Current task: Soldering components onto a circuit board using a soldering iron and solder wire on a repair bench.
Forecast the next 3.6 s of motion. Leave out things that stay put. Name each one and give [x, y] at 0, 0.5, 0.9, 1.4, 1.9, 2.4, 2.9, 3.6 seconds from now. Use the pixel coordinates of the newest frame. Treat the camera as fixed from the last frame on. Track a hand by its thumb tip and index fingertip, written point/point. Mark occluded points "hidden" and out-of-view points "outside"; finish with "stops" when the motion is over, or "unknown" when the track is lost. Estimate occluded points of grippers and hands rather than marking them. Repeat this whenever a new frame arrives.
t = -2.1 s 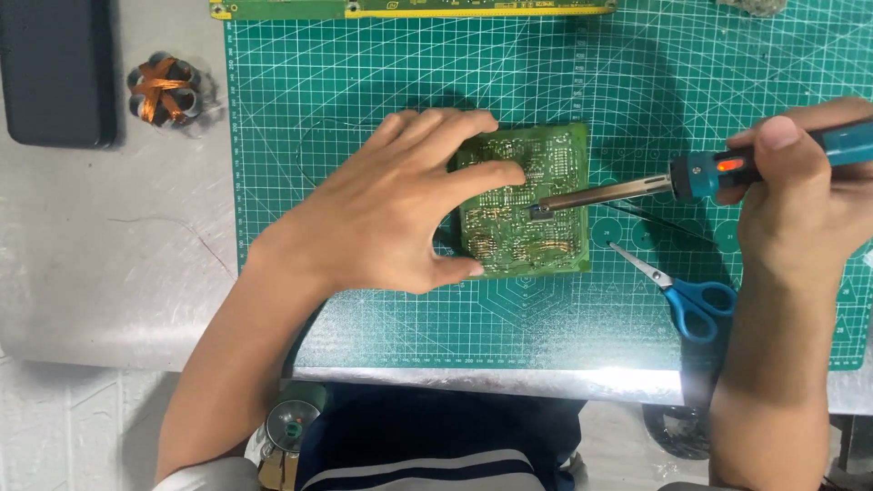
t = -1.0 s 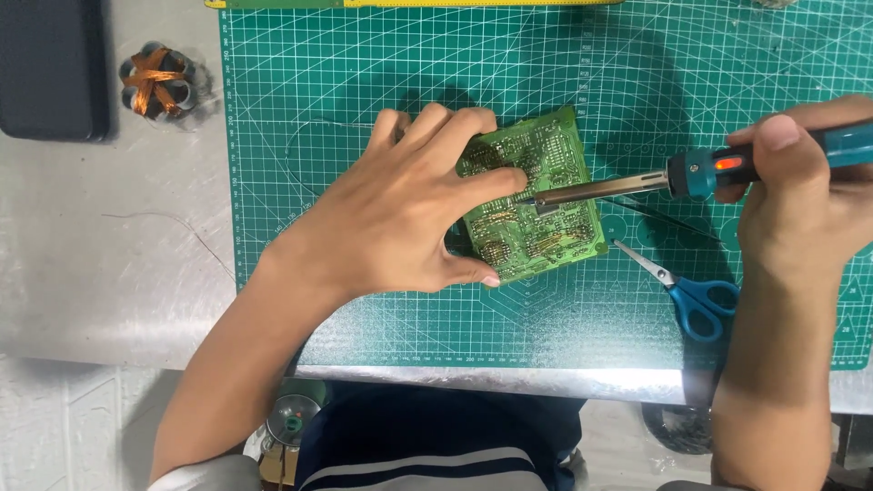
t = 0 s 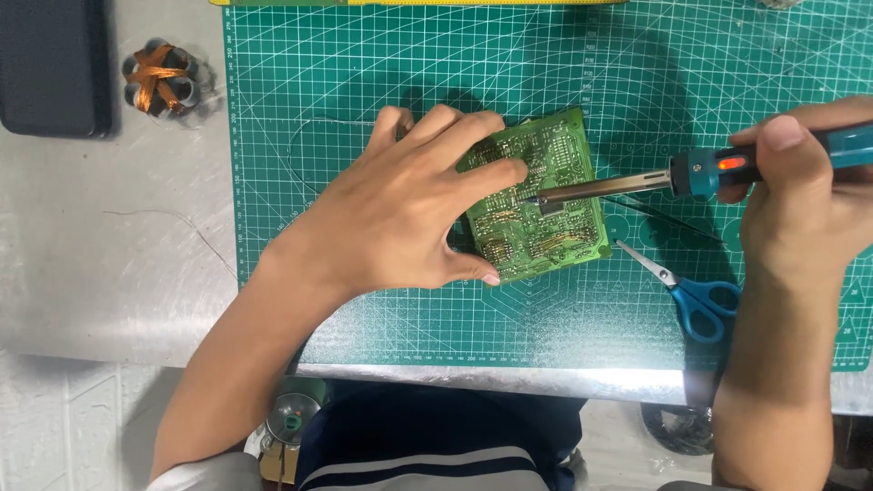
teal soldering iron: [696, 173] [693, 175] [697, 174] [694, 174] [697, 174] [696, 174] [694, 176] [720, 168]
left hand: [489, 296]/[515, 181] [493, 296]/[518, 176] [489, 296]/[517, 174] [493, 296]/[516, 174] [489, 295]/[517, 174] [488, 294]/[517, 176] [488, 294]/[517, 176] [489, 291]/[535, 147]
right hand: [780, 118]/[759, 135] [776, 119]/[755, 135] [783, 120]/[758, 137] [775, 120]/[754, 137] [780, 118]/[758, 135] [779, 116]/[755, 137] [778, 117]/[763, 134] [818, 120]/[784, 131]

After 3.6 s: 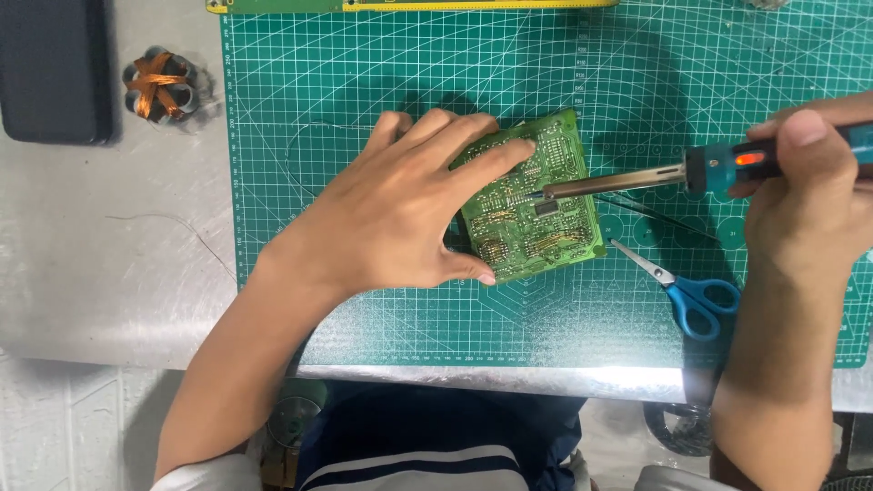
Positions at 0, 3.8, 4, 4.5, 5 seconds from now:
small green circuit board: [528, 198] [535, 215] stops
teal soldering iron: [711, 168] [838, 111] outside outside outside
short piece of thin silver wire: [291, 140] [291, 140] [291, 140] [332, 188] [370, 229]
left hand: [484, 291]/[526, 149] outside [526, 408]/[551, 391] [454, 316]/[442, 246] [338, 294]/[337, 245]
right hand: [804, 119]/[773, 130] outside/[860, 95] outside outside outside

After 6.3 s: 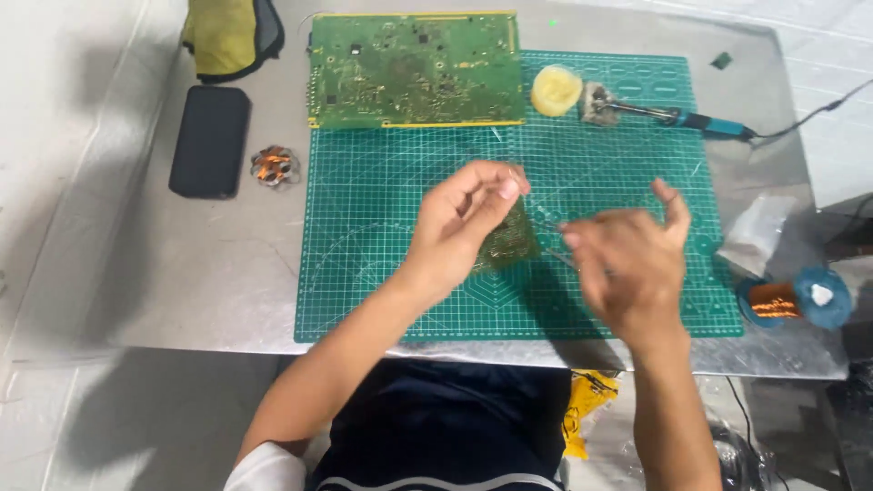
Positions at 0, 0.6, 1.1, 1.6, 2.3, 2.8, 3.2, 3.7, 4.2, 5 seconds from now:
small green circuit board: [502, 229] [502, 229] [502, 229] [481, 220] [479, 200] [479, 200] [479, 200] [480, 202] [471, 220] [470, 229]
short piece of thin silver wire: [543, 211] [573, 175] [650, 213] [561, 197] [447, 177] [399, 173] [310, 172] [434, 211] [437, 216] [441, 223]
left hand: [513, 192]/[522, 193] [502, 140]/[510, 138] [430, 120]/[451, 125] [449, 267]/[451, 152] [386, 127]/[414, 143] [296, 103]/[341, 81] [321, 141]/[325, 104] [424, 186]/[432, 166] [439, 181]/[430, 197] [442, 242]/[419, 219]
right hand: [568, 232]/[565, 236] [653, 210]/[643, 218] [721, 239]/[691, 255] [801, 188]/[784, 148] [493, 182]/[492, 179] [520, 186]/[517, 185] [601, 183]/[602, 177] [489, 247]/[497, 166] [518, 212]/[518, 204] [511, 239]/[535, 253]

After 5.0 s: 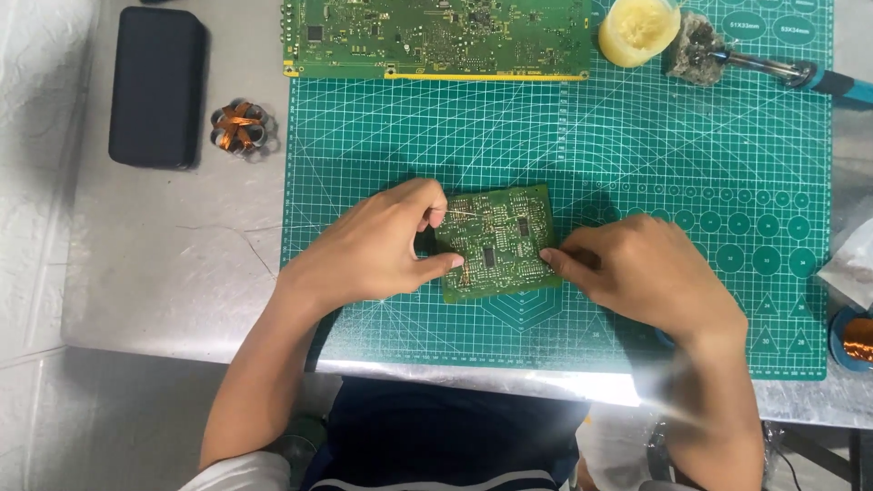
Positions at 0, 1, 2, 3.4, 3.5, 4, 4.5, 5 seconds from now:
white spool of solder wire: hidden [811, 319] [628, 431] [508, 397] [499, 395] outside outside outside
short piece of thin silver wire: [457, 214] hidden [206, 196] stops
left hand: [457, 263]/[426, 233] [381, 197]/[383, 204] [439, 387]/[454, 358] [463, 348]/[528, 355] [456, 345]/[518, 356] [524, 474]/[532, 447] outside outside
right hand: [551, 259]/[581, 278] [561, 268]/[601, 295] [600, 427]/[632, 404] [535, 405]/[545, 395] [530, 406]/[540, 399] [532, 440]/[531, 364] [508, 459]/[549, 376] [499, 466]/[539, 401]

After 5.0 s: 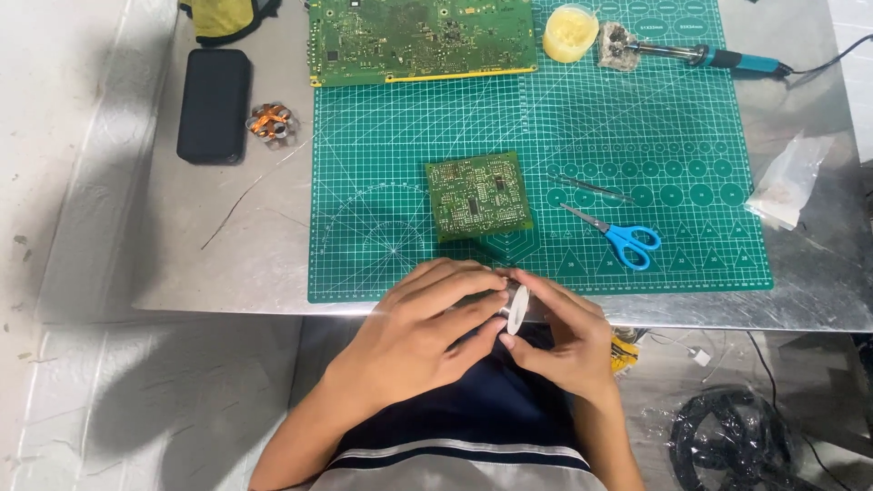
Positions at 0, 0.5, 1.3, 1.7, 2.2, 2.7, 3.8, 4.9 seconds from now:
white spool of solder wire: [511, 308] [510, 313] [506, 316] [552, 324] [528, 296] [567, 273] [577, 332] [733, 242]
left hand: [497, 317]/[505, 307] [494, 327]/[495, 299] [485, 303]/[486, 292] [472, 284]/[475, 288] [425, 333]/[464, 330] [508, 392]/[539, 359] [377, 153]/[384, 133] [147, 220]/[155, 230]
right hand: [496, 336]/[519, 273] [498, 336]/[514, 278] [497, 342]/[504, 288] [544, 363]/[555, 288] [520, 329]/[542, 268] [563, 312]/[583, 245] [582, 370]/[567, 299] [756, 266]/[730, 239]

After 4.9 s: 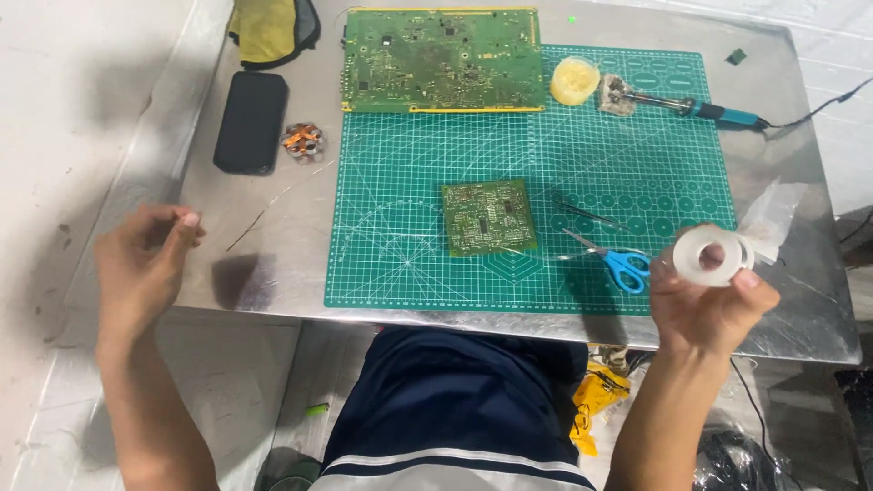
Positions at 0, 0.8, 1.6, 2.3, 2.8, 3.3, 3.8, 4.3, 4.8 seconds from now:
white spool of solder wire: [713, 256] [599, 282] [567, 317] [574, 293] [604, 281] stops
blue-handled scissors: [612, 258] [612, 258] [612, 258] [612, 258] [612, 258] [619, 257] [673, 275] [586, 326] [640, 321]
left hand: [194, 212]/[196, 223] [512, 314]/[523, 249] [425, 280]/[437, 283] [343, 216]/[350, 218] [379, 229]/[384, 209] [545, 270]/[568, 258] [558, 277]/[560, 268] [563, 269]/[559, 273] [530, 272]/[528, 273]
right hand: [733, 276]/[711, 252] [580, 320]/[628, 263] [574, 340]/[555, 310] [573, 316]/[571, 305] [627, 296]/[609, 268] [644, 278]/[640, 248] [679, 313]/[682, 274] [578, 341]/[571, 340] [630, 330]/[616, 333]

